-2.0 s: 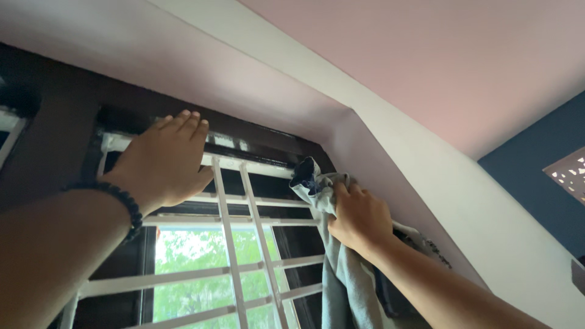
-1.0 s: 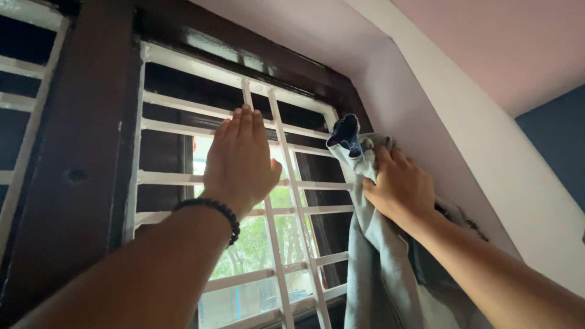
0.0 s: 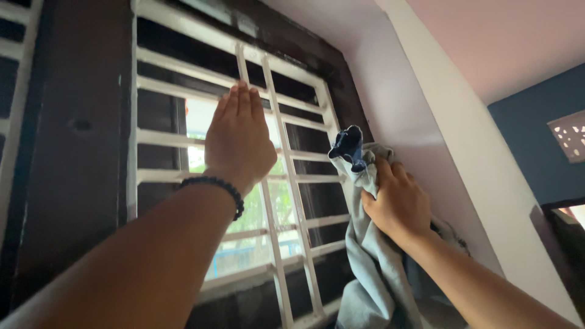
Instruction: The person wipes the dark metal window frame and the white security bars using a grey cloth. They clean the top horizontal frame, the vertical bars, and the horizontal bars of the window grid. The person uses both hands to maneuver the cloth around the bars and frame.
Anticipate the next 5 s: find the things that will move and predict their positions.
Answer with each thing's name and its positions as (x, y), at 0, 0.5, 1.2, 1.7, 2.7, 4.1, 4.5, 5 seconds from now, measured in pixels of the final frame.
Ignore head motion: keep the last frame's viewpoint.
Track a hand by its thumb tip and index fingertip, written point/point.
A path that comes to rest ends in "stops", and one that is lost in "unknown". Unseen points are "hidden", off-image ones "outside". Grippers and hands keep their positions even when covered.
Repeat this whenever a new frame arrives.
grey cloth: (370, 233) (397, 283) (413, 311) outside (291, 185) (254, 141) (243, 145) (180, 125)
left hand: (263, 128)/(251, 85) (286, 171)/(273, 128) (313, 220)/(293, 166) (310, 223)/(293, 169) (164, 122)/(147, 74) (154, 76)/(148, 55) (124, 52)/(118, 43) (18, 9)/outside
right hand: (366, 184)/(378, 158) (392, 234)/(405, 201) (422, 254)/(427, 225) (446, 326)/(447, 296) (288, 148)/(307, 121) (244, 90)/(265, 40) (234, 96)/(251, 45) (160, 75)/(190, 5)

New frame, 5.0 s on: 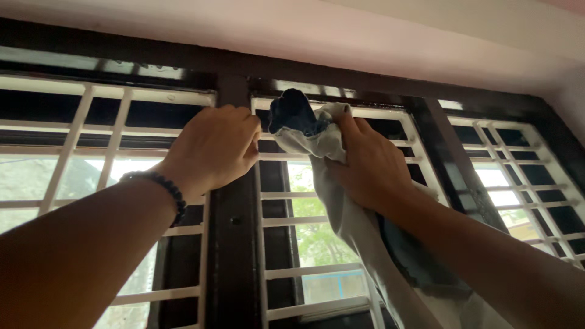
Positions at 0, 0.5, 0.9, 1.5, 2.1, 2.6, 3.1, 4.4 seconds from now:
grey cloth: (343, 196) (254, 183) (226, 224) (184, 258) (280, 196) (270, 182) (239, 176) (235, 226)
left hand: (255, 152)/(245, 146) (150, 137)/(127, 97) (136, 177)/(116, 141) (110, 183)/(116, 144) (165, 169)/(145, 130) (167, 173)/(145, 157) (161, 179)/(139, 152) (153, 194)/(120, 153)
right hand: (326, 166)/(336, 116) (232, 140)/(258, 89) (178, 192)/(186, 150) (172, 310)/(189, 257) (238, 159)/(244, 138) (227, 142)/(242, 120) (226, 197)/(244, 175) (221, 241)/(228, 204)

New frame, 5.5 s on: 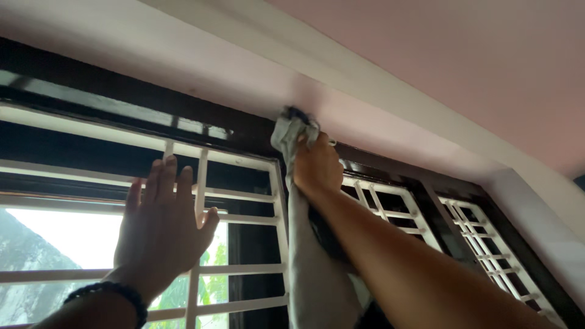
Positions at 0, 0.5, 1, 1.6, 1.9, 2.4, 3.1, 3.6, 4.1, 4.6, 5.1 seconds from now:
grey cloth: (303, 215) (305, 210) (296, 205) (298, 238) (303, 225) (298, 242) (299, 265) (306, 263) (302, 233) (300, 269) (295, 256)
left hand: (210, 211)/(183, 167) (207, 216)/(184, 186) (201, 222)/(172, 193) (196, 205)/(166, 170) (205, 207)/(174, 174) (193, 205)/(166, 173) (186, 224)/(168, 177) (192, 230)/(176, 181) (193, 234)/(177, 187) (197, 243)/(178, 190) (189, 253)/(174, 209)
right hand: (301, 134)/(316, 143) (279, 170)/(319, 160) (287, 218)/(316, 208) (281, 207)/(310, 191) (276, 178)/(307, 163) (275, 186)/(306, 174) (286, 273)/(323, 247) (283, 221)/(316, 204) (274, 183)/(308, 164) (283, 224)/(311, 207) (285, 271)/(324, 240)

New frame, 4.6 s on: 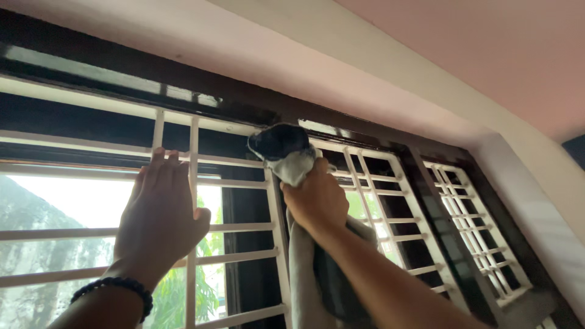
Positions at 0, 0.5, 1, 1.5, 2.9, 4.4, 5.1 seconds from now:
grey cloth: (303, 228) (298, 217) (298, 239) (294, 261) (303, 306) (323, 287) outside
left hand: (203, 206)/(181, 154) (196, 215)/(178, 173) (190, 215)/(168, 172) (189, 215)/(167, 172) (188, 259)/(160, 234) (189, 298)/(162, 254) (205, 299)/(178, 252)
right hand: (286, 187)/(314, 171) (290, 230)/(326, 202) (285, 250)/(330, 214) (288, 277)/(328, 230) (291, 323)/(332, 260) (267, 202)/(268, 167) outside/(302, 318)

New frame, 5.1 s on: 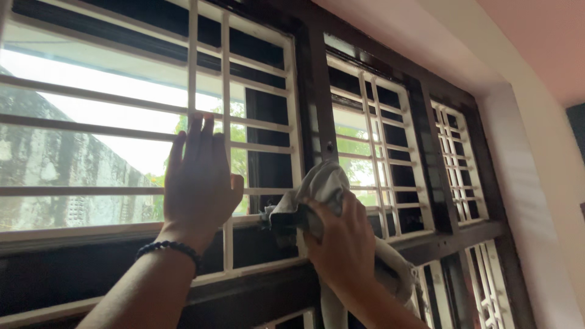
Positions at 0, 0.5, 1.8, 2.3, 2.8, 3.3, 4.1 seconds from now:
grey cloth: (320, 206) (321, 205) (322, 197) (309, 160) (300, 131) (300, 177) (307, 143)
left hand: (235, 172)/(214, 131) (237, 175)/(214, 132) (242, 170)/(217, 126) (226, 170)/(208, 126) (198, 166)/(185, 126) (216, 149)/(202, 109) (257, 126)/(235, 103)
right hand: (306, 237)/(309, 197) (309, 233)/(309, 193) (312, 225)/(316, 189) (297, 185)/(302, 150) (289, 126)/(304, 98) (306, 185)/(315, 163) (309, 114)/(320, 92)

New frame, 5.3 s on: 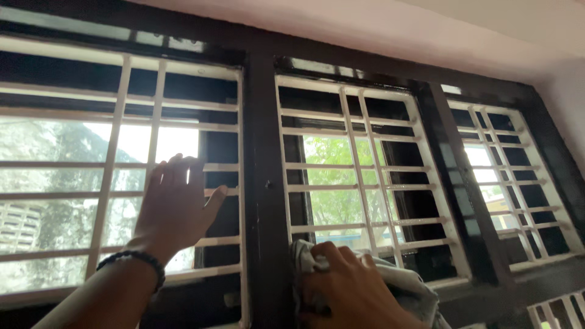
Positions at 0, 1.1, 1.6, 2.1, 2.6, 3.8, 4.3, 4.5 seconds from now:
grey cloth: (315, 274) outside outside outside (327, 312) outside outside outside
left hand: (220, 192)/(195, 161) (245, 262)/(231, 235) (242, 274)/(226, 245) (246, 273)/(230, 247) (244, 277)/(228, 244) (241, 279)/(224, 247) stops
right hand: (303, 322)/(305, 292) (351, 313)/(353, 292) (309, 325)/(324, 305) (366, 305)/(367, 289) outside/(313, 299) (379, 301)/(390, 291) outside/(320, 314) (349, 314)/(356, 303)

